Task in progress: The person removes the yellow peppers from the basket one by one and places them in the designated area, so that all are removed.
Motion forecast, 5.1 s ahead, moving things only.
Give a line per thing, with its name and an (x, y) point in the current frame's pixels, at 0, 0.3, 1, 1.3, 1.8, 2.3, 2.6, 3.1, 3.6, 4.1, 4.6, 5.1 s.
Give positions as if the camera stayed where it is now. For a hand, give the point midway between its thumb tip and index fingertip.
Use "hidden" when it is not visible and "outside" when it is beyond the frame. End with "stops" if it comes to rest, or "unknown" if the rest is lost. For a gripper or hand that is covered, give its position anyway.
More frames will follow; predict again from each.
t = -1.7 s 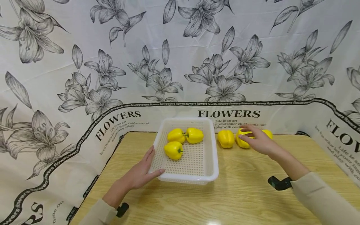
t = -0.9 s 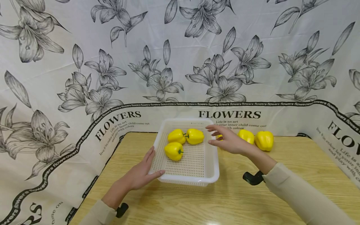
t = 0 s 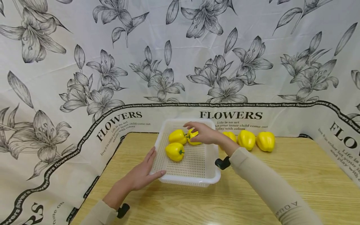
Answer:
yellow bell pepper: (175, 152) (175, 152) (173, 155) (170, 158) (169, 160) (169, 163) (170, 162) (172, 156) (174, 144) (182, 139) (192, 142) (203, 145)
right hand: (192, 133) (188, 138) (183, 150) (180, 154) (178, 155) (176, 159) (177, 160) (175, 150) (178, 139) (186, 134) (196, 135) (208, 136)

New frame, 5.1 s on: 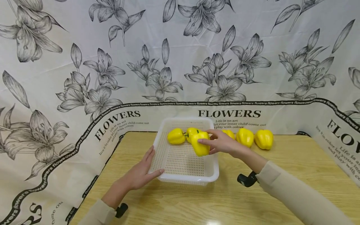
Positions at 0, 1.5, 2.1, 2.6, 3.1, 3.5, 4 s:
yellow bell pepper: (201, 144) (230, 156) stops
right hand: (207, 135) (237, 148) (235, 155) (237, 153) (241, 147) (236, 138) (214, 129)

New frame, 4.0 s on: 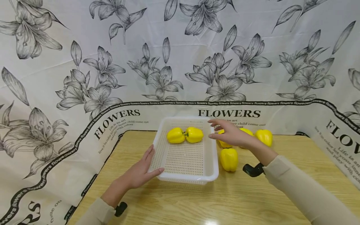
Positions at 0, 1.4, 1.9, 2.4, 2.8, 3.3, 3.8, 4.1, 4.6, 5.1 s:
yellow bell pepper: (195, 135) (195, 135) (194, 135) (193, 134) (193, 139) (189, 145) (181, 139) (182, 136) (190, 136) (203, 138)
right hand: (214, 128) (194, 127) (194, 130) (196, 132) (195, 136) (191, 141) (187, 134) (190, 130) (197, 130) (210, 132)

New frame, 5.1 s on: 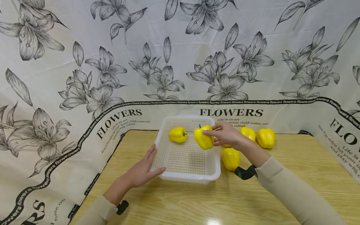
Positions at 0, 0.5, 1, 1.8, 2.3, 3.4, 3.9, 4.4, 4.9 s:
yellow bell pepper: (204, 137) (219, 140) (240, 142) (253, 155) (253, 161) stops
right hand: (212, 131) (227, 132) (247, 135) (261, 149) (263, 153) (265, 149) (252, 141) (232, 140) (214, 137)

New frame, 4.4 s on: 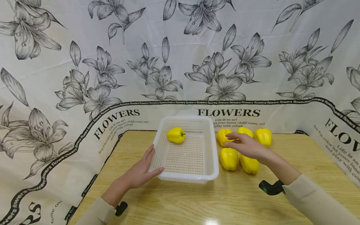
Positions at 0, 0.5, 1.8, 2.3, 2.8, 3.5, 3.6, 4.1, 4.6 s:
yellow bell pepper: (176, 135) (176, 135) (176, 135) (175, 134) (175, 133) (175, 134) (175, 134) (174, 125) (179, 124)
right hand: (230, 140) (213, 137) (184, 134) (184, 133) (184, 130) (184, 129) (183, 128) (182, 118) (185, 118)

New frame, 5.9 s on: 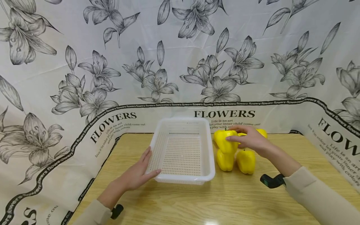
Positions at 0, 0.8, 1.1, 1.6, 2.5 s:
yellow bell pepper: (227, 142) (258, 145) (265, 149) (268, 155) (266, 159)
right hand: (231, 134) (264, 135) (270, 138) (274, 145) (275, 149)

